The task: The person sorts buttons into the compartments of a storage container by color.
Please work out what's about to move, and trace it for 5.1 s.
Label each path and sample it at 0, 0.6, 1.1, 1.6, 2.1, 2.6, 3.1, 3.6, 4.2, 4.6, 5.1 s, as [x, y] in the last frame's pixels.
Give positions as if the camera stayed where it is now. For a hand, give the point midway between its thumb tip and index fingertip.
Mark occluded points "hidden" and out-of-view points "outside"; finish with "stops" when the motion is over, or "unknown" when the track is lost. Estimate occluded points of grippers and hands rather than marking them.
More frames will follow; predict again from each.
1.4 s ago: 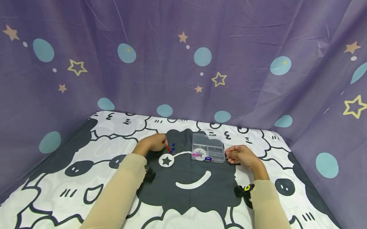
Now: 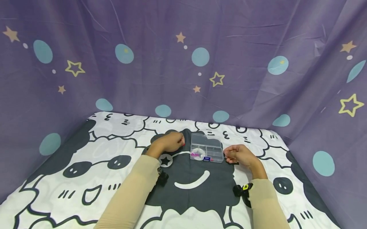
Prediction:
red button: [183, 144] [194, 146] [203, 148] hidden hidden hidden [212, 159] stops
left hand: [179, 143] [190, 145] [198, 148] [204, 150] [206, 151] [202, 150] [194, 147] [184, 145] [168, 144] [162, 148] [161, 150]

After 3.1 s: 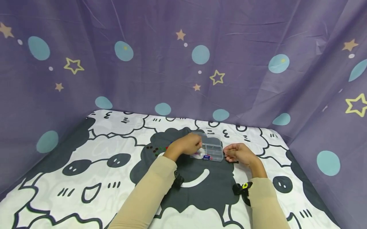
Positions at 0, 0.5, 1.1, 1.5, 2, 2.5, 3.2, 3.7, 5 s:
red button: [167, 148] [167, 148] [167, 148] [167, 148] [167, 149] [168, 148] [173, 143] [181, 143] [206, 148]
left hand: [194, 146] [184, 143] [168, 143] [162, 147] [161, 148] [162, 147] [169, 142] [177, 142] [201, 147]

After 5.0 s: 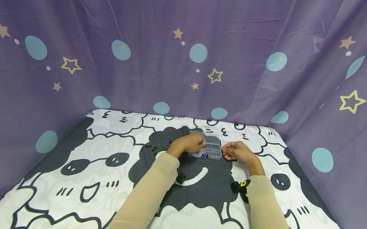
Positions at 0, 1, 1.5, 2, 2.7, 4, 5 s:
red button: [166, 149] [166, 149] [166, 149] [166, 149] [166, 149] [165, 146] [178, 140]
left hand: [199, 145] [187, 141] [174, 140] [160, 145] [161, 148] [160, 146] [174, 139]

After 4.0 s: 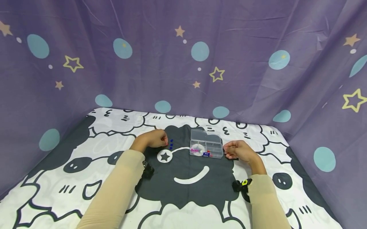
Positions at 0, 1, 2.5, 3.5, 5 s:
red button: [167, 145] [179, 139] [209, 145] [210, 153] [210, 153]
left hand: [161, 145] [175, 138] [204, 146] [185, 139] [166, 141]

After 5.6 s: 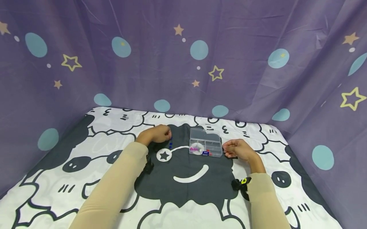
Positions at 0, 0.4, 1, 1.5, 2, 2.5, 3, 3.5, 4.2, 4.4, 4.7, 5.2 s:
blue button: [170, 138] [173, 136] [184, 136] [190, 139] hidden hidden hidden hidden hidden hidden hidden hidden
left hand: [165, 138] [168, 136] [178, 136] [185, 139] [185, 141] [179, 140] [170, 141] [166, 144] [164, 142] [164, 140] [164, 139] [169, 138]

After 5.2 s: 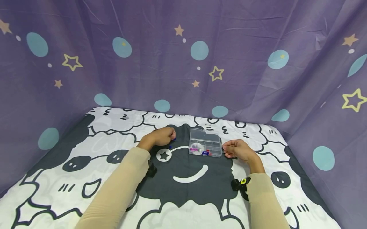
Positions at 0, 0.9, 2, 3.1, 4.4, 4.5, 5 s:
blue button: [174, 139] [186, 139] hidden hidden hidden hidden hidden
blue button: [170, 148] hidden hidden [170, 147] [174, 140] [176, 140] [183, 139]
left hand: [169, 138] [182, 137] [176, 139] [165, 147] [170, 141] [171, 140] [179, 139]

